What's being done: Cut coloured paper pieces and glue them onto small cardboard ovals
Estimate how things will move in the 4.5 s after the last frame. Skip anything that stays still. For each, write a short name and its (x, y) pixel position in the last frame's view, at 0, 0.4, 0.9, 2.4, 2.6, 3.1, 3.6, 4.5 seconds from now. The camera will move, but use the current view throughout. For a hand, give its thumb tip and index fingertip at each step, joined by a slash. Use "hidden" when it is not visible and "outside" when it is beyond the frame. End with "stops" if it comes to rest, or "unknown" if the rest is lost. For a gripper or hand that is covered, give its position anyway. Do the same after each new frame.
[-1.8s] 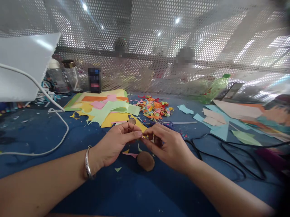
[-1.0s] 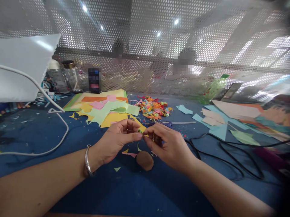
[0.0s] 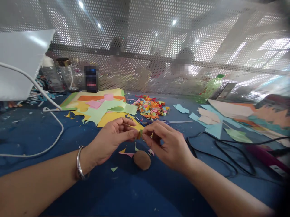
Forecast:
small light green paper piece: (140, 133) (141, 133) (139, 136) (135, 131) (134, 132) (132, 126) (130, 126) (129, 128)
blue hot glue gun: (163, 122) (163, 122) (163, 122) (163, 122) (163, 122) (161, 125) (167, 111) (162, 119)
left hand: (141, 131)/(136, 126) (144, 136)/(136, 129) (142, 133)/(136, 131) (136, 133)/(135, 129) (134, 134)/(133, 127) (131, 126)/(129, 123) (129, 125)/(129, 122) (127, 128)/(125, 118)
right hand: (147, 135)/(145, 139) (146, 136)/(144, 138) (146, 138)/(141, 140) (146, 137)/(142, 138) (158, 125)/(157, 126) (163, 129)/(168, 132) (169, 117)/(173, 120) (159, 132)/(164, 137)

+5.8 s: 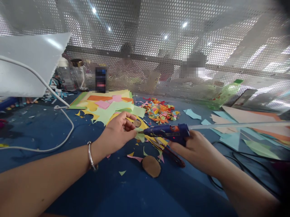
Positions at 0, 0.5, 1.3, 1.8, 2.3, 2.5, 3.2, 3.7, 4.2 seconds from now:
small light green paper piece: (140, 137) (140, 138) (141, 137) (141, 136) (139, 135) (140, 134) (146, 136) (148, 142) (148, 141)
blue hot glue gun: (172, 131) (172, 131) (174, 130) (178, 125) (180, 124) (180, 125) (174, 129) stops
left hand: (138, 132)/(136, 121) (138, 133)/(137, 123) (138, 134)/(138, 124) (138, 134)/(137, 124) (139, 133)/(135, 125) (138, 132)/(135, 127) (144, 134)/(140, 132) (149, 141)/(146, 130) (149, 144)/(147, 131)
right hand: (170, 142)/(186, 153) (170, 142)/(184, 154) (171, 141)/(182, 148) (171, 134)/(178, 141) (172, 128)/(179, 136) (172, 129)/(183, 140) (154, 140)/(153, 146) (152, 143)/(152, 151) (152, 142)/(154, 150)

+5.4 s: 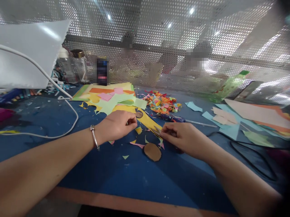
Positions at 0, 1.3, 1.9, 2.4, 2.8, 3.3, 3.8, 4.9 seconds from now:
red-handled thread snips: (163, 136) (163, 136) (163, 136) (163, 136) (163, 136) (163, 136) (165, 138) (172, 127)
small pink and green striped piece: (112, 142) hidden hidden (139, 127) (133, 138) (132, 141) stops
large light green paper offcut: (115, 102) (115, 102) (115, 102) (115, 102) (115, 102) (115, 102) (115, 103) (122, 100)
left hand: (136, 125)/(134, 128) (113, 141)/(114, 138) (118, 130)/(123, 132) (140, 127)/(143, 126) (131, 139)/(135, 141) (123, 105)/(127, 107) (108, 101)/(112, 101) (112, 107)/(111, 102)
right hand: (160, 134)/(164, 139) (164, 140)/(169, 145) (162, 137)/(168, 142) (152, 134)/(156, 140) (153, 135)/(158, 140) (162, 134)/(167, 140) (163, 138)/(170, 144) (173, 120)/(177, 128)

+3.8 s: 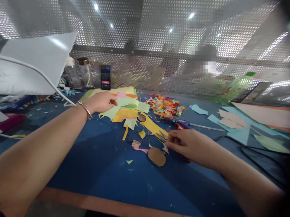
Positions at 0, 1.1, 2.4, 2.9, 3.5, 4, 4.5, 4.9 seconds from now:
red-handled thread snips: (169, 142) (176, 130) (174, 132) stops
large light green paper offcut: (119, 107) (125, 104) (126, 104) (117, 103) stops
large yellow paper offcut: (124, 115) (124, 115) (124, 115) (119, 107) (114, 99) (123, 95) (117, 123) (120, 124)
left hand: (112, 105)/(116, 105) (116, 110)/(114, 106) (119, 112)/(119, 113) unknown
right hand: (168, 142)/(174, 148) (177, 124)/(181, 132) (173, 127)/(178, 134) stops

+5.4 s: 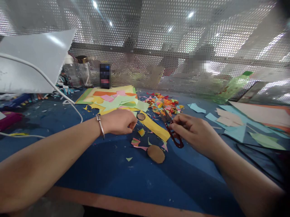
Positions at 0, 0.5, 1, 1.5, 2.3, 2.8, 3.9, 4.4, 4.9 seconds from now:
red-handled thread snips: (173, 130) (175, 127) (172, 117) (167, 121) (168, 120) (165, 120) stops
narrow yellow paper strip: (136, 125) (149, 116) (153, 116) (155, 119) (154, 115) (153, 111) (153, 112) stops
left hand: (129, 130)/(130, 131) (153, 110)/(149, 110) (157, 121)/(152, 113) (160, 121)/(151, 115) (162, 121)/(157, 123) (155, 113)/(153, 116) (157, 113)/(154, 117) (157, 114)/(155, 118) (157, 116)/(155, 120)
right hand: (171, 125)/(178, 132) (171, 123)/(178, 129) (169, 121)/(171, 117) (161, 124)/(164, 126) (161, 125)/(165, 122) (162, 123)/(164, 127) (162, 123)/(166, 130) stops

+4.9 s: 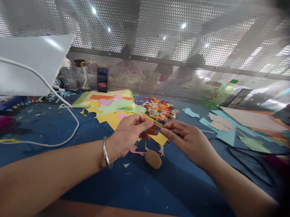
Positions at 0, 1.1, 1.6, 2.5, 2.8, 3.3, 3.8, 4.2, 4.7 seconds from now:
red-handled thread snips: (161, 127) (160, 128) (159, 129) stops
narrow yellow paper strip: (152, 120) (153, 123) (154, 124) (154, 125) (155, 124) (155, 125) (155, 126) stops
left hand: (155, 122)/(152, 126) (157, 125)/(154, 129) (158, 127)/(155, 131) (157, 128)/(156, 133) (159, 129)/(157, 134) (158, 129)/(157, 134) (159, 132)/(157, 136) (158, 132)/(156, 137) (159, 134)/(158, 138)

